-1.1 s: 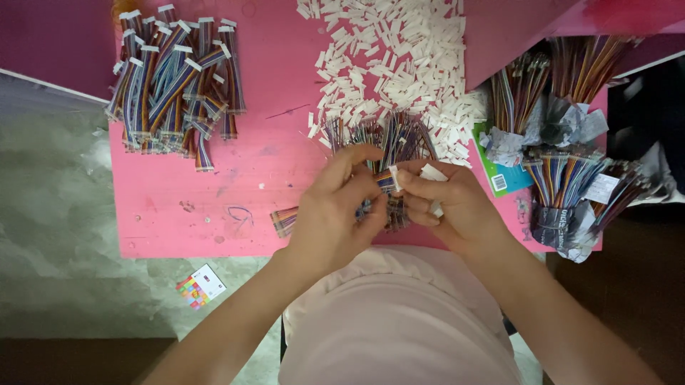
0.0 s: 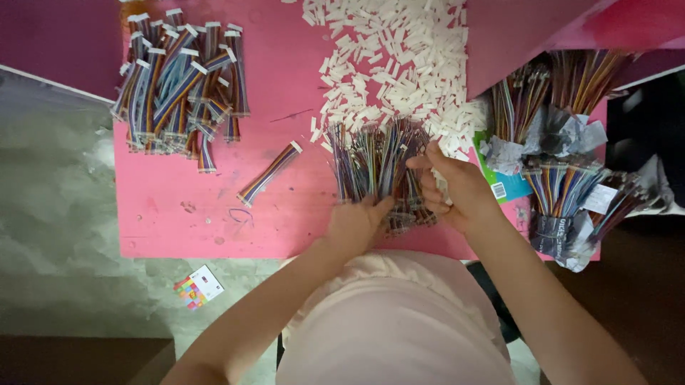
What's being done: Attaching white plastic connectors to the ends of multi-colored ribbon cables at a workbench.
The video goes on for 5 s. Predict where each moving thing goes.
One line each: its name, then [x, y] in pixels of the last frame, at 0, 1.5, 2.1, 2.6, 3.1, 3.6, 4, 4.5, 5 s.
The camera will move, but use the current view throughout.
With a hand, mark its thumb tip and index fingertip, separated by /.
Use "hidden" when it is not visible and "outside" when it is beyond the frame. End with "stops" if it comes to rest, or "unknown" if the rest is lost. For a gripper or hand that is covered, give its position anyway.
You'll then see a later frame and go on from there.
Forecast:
rainbow ribbon cable: hidden [372, 220] [367, 223] [368, 222] [365, 224] [363, 224] [366, 225] [359, 221] [359, 224]
handful of white plastic connectors: [442, 185] [449, 169] [451, 170] [443, 202] [441, 202] [435, 203] [433, 203] [436, 193] [432, 206]
left hand: [385, 226]/[385, 204] [403, 186]/[407, 191] [398, 192]/[403, 201] [394, 189]/[402, 193] [394, 190]/[401, 194] [392, 190]/[399, 197] [390, 191]/[399, 196] [388, 182]/[397, 190] [387, 194]/[397, 200]
right hand: [434, 148]/[414, 167] [418, 153]/[428, 189] [414, 159]/[412, 179] [422, 151]/[430, 188] [416, 158]/[430, 189] [415, 158]/[430, 197] [417, 158]/[436, 205] [413, 168]/[402, 186] [419, 185]/[410, 175]

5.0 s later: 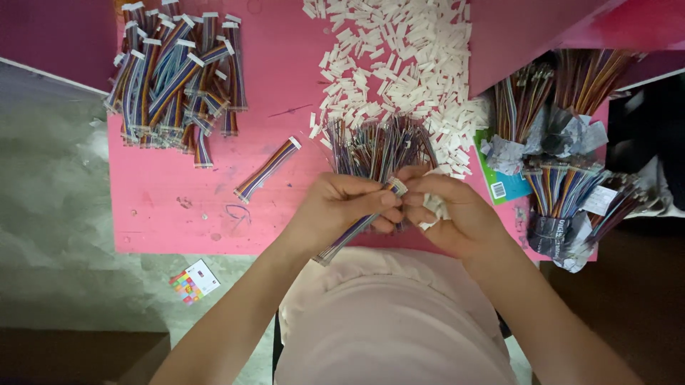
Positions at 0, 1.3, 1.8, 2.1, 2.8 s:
rainbow ribbon cable: [358, 225] [334, 225] stops
handful of white plastic connectors: [432, 207] [441, 191] stops
white plastic connector: [399, 186] [399, 204] stops
left hand: [387, 195]/[397, 201] [381, 214]/[381, 223] stops
right hand: [419, 186]/[410, 176] [413, 200]/[394, 194] stops

